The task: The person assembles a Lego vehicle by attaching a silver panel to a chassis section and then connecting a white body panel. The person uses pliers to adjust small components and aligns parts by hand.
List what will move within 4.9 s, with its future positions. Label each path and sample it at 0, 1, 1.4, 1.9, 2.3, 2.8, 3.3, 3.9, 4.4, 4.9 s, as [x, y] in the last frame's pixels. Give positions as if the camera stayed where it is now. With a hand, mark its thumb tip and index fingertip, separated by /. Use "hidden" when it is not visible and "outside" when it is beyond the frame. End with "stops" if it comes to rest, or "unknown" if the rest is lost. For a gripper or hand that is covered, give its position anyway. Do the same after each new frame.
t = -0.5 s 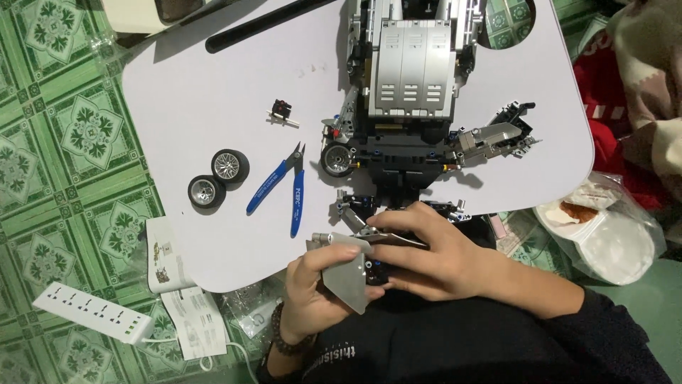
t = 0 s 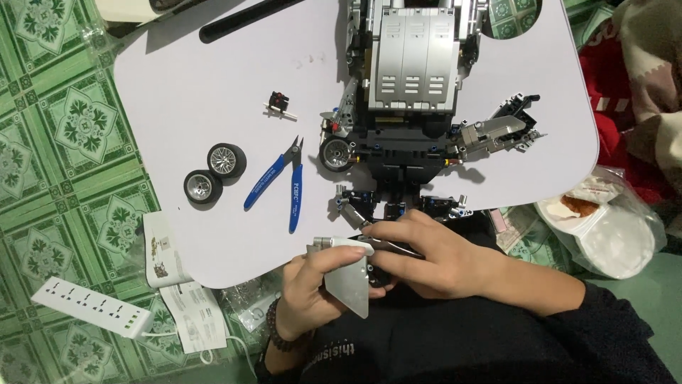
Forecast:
silver triangular Lego panel: [347, 281] [348, 286] [346, 284] [344, 282] [343, 281] [320, 273] [285, 257] [240, 260] [252, 249] [272, 258]
silver and black Lego fender section: [384, 256] [379, 263] [375, 261] [377, 259] [378, 259] [366, 254] [322, 224] [308, 229] [303, 226] [308, 224]
left hand: [383, 293]/[359, 250] [383, 301]/[354, 266] [377, 294]/[349, 254] [374, 291]/[343, 252] [352, 284]/[343, 250] [334, 277]/[319, 236] [296, 265]/[290, 234] [245, 268]/[242, 238] [257, 251]/[250, 231] [275, 250]/[262, 228]
right hand: [388, 262]/[374, 254] [381, 283]/[373, 263] [379, 281]/[369, 254] [378, 281]/[370, 252] [380, 287]/[371, 250] [379, 282]/[368, 246] [323, 247]/[317, 228] [316, 245]/[298, 225] [318, 241]/[302, 233] [334, 246]/[317, 238]

